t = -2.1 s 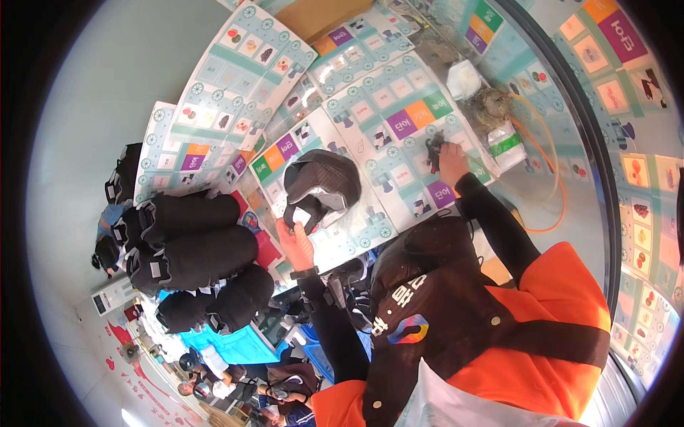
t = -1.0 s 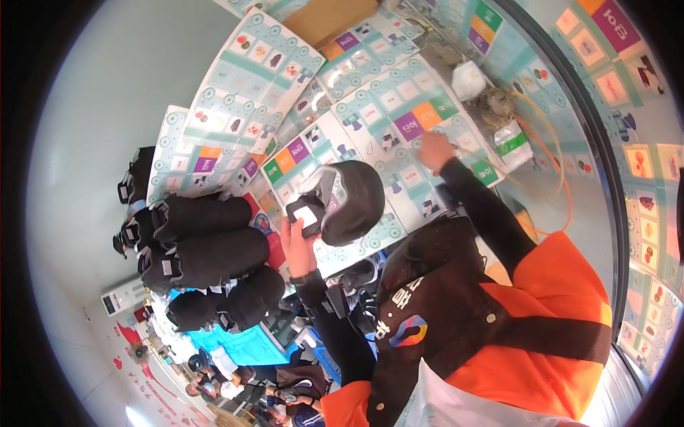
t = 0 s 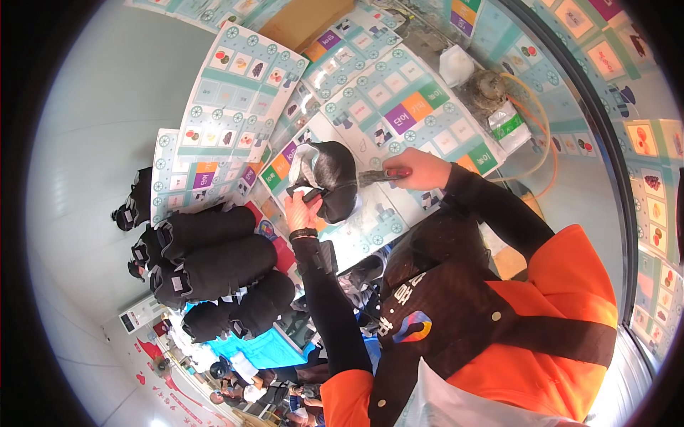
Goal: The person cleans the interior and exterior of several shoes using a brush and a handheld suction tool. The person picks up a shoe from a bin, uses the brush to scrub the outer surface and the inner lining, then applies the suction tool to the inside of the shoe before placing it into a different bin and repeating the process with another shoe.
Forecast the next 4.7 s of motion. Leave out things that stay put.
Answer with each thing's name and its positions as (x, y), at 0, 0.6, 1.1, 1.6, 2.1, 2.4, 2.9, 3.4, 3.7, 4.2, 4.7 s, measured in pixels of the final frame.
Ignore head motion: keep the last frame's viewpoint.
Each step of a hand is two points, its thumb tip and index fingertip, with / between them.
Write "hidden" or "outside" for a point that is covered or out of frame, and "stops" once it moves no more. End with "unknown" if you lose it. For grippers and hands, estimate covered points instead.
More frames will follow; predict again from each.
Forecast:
black and grey shoe upper: (325, 180) (324, 182) (326, 192) (331, 192) (370, 269) (242, 345) (229, 346) stops
red-handled tool with hoses: (387, 174) (398, 165) (403, 178) (400, 172) (439, 124) (443, 124) (427, 141) stops
black and grey shoe upper: (254, 311) (254, 311) (254, 311) (254, 311) (254, 311) (254, 311) (254, 311) (254, 311) (243, 314) (240, 335) (239, 362)
left hand: (299, 191)/(300, 192) (294, 202)/(293, 195) (297, 205)/(293, 202) (304, 203)/(299, 198) (349, 302)/(343, 302) (224, 388)/(222, 387) (320, 309)/(319, 313) (246, 322)/(231, 336) (243, 319)/(235, 320) (243, 345)/(240, 349) (247, 387)/(245, 394)
right hand: (399, 181)/(394, 176) (414, 169)/(408, 165) (416, 175)/(409, 175) (416, 173)/(405, 172) (447, 130)/(437, 111) (431, 120)/(422, 113) (406, 176)/(399, 170) (395, 197)/(388, 190) (385, 208)/(379, 201) (321, 275)/(318, 269) (268, 330)/(275, 329)

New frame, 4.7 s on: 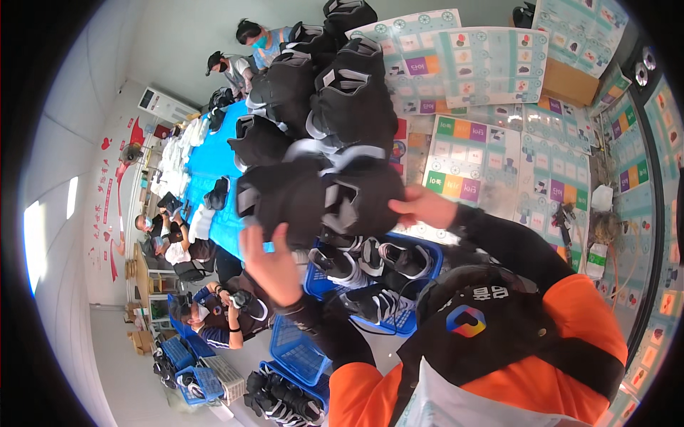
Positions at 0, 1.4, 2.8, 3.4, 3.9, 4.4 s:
red-handled tool with hoses: (562, 220) (562, 220) (562, 220) (562, 220) (570, 219) (546, 205)
black and grey shoe upper: (361, 196) (463, 219) (481, 202) (480, 205) (485, 204) (473, 206)
black and grey shoe upper: (283, 200) (335, 192) stops
left hand: (283, 226)/(268, 231) (445, 212)/(441, 196) (471, 191)/(473, 185) (509, 199)/(496, 184) (515, 187)/(503, 181) (511, 172)/(501, 167)
right hand: (390, 202)/(385, 210) (485, 197)/(482, 189) (517, 206)/(521, 197) (500, 231)/(496, 234) (560, 231)/(565, 221) (539, 218)/(537, 217)

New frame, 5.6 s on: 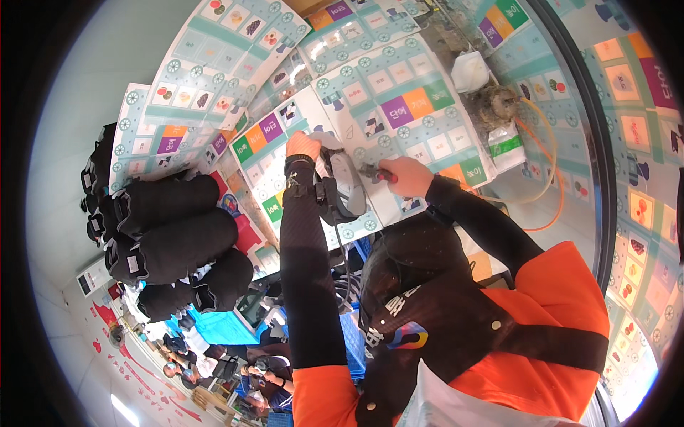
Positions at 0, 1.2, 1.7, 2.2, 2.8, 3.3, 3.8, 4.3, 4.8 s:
red-handled tool with hoses: (378, 174) (377, 174) (370, 178) (369, 166) (363, 185) (363, 193) (366, 204) (426, 185) (402, 155)
black and grey shoe upper: (338, 179) (336, 173) (314, 173) (322, 176) (322, 182) (323, 183) (322, 186) (338, 174) (272, 196)
left hand: (319, 142)/(308, 140) (322, 165)/(308, 156) (301, 190)/(288, 181) (316, 199)/(305, 189) (318, 224)/(305, 210) (321, 228)/(308, 218) (302, 206)/(311, 210) (317, 189)/(306, 184) (286, 203)/(268, 188)
right hand: (393, 183)/(385, 178) (388, 184)/(385, 180) (384, 188)/(378, 183) (377, 176)/(378, 171) (376, 191)/(370, 179) (373, 202)/(370, 196) (382, 212)/(377, 206) (421, 202)/(413, 192) (415, 167)/(401, 156)

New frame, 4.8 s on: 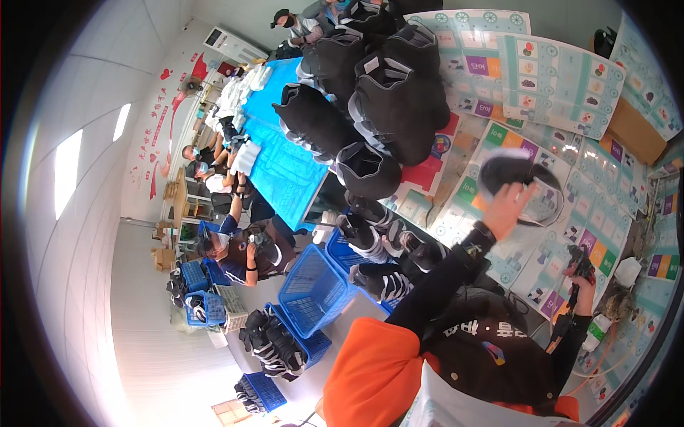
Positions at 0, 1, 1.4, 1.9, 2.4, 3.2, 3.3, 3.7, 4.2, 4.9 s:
red-handled tool with hoses: (579, 265) (550, 272) (545, 269) (564, 265) (551, 259) (540, 259) (541, 258) (539, 260) (551, 260) (578, 278)
black and grey shoe upper: (520, 189) (518, 221) (518, 216) (542, 185) (536, 201) (508, 217) (507, 218) (506, 221) (493, 210) (517, 231)
left hand: (517, 203)/(529, 184) (539, 223)/(539, 217) (539, 225)/(540, 218) (538, 213)/(550, 205) (546, 218)/(548, 210) (509, 238)/(503, 233) (507, 240)/(502, 236) (505, 245)/(501, 240) (492, 223)/(490, 218) (485, 221)/(491, 214)
right hand: (577, 279)/(575, 265) (542, 278)/(541, 272) (537, 278)/(536, 273) (554, 272)/(554, 265) (545, 267)/(545, 261) (535, 269)/(534, 264) (534, 269)/(533, 265) (530, 274)/(529, 268) (542, 279)/(542, 270) (548, 242)/(540, 249)

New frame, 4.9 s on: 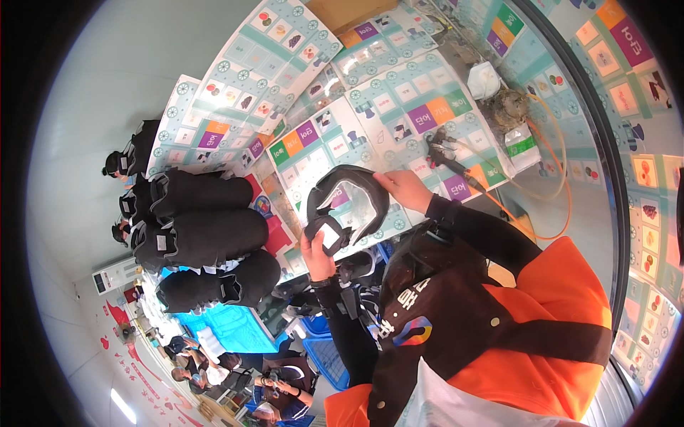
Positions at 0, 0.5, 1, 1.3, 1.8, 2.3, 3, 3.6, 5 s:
red-handled tool with hoses: (441, 156) (441, 156) (440, 150) (413, 164) (417, 161) (421, 158) (424, 173) (416, 166) (423, 146)
black and grey shoe upper: (347, 206) (350, 213) (340, 194) (334, 183) (330, 180) (324, 180) (325, 184) (328, 188) (144, 362)
left hand: (318, 233)/(316, 223) (319, 237)/(319, 228) (307, 200)/(309, 198) (310, 189)/(310, 191) (312, 191)/(309, 190) (301, 199)/(301, 190) (300, 192)/(302, 185) (311, 192)/(309, 189) (164, 419)/(153, 415)
right hand: (377, 178)/(386, 184) (375, 172)/(387, 172) (446, 162)/(446, 145) (418, 178)/(411, 166) (421, 177)/(417, 169) (429, 172)/(424, 167) (437, 179)/(431, 175) (428, 178)/(420, 173) (420, 153)/(415, 144)

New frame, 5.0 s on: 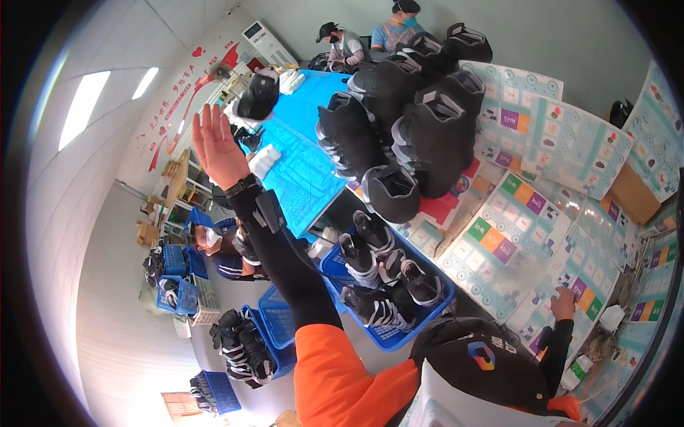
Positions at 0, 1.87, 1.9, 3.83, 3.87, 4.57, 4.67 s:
black and grey shoe upper: (258, 94) hidden hidden (281, 132) stops
black and grey shoe upper: (421, 283) (420, 275) (419, 273) (483, 281) (482, 279) (483, 278) (486, 275)
left hand: (202, 133)/(199, 114) (409, 276)/(408, 280) (409, 272)/(408, 275) (472, 250)/(470, 248) (471, 249)/(469, 248) (483, 234)/(480, 238) (491, 238)/(488, 230)
right hand: (553, 299)/(557, 292) (545, 305)/(545, 298) (546, 305)/(546, 297) (509, 259)/(511, 252) (509, 258)/(511, 252) (507, 258)/(497, 236) (517, 251)/(507, 230)

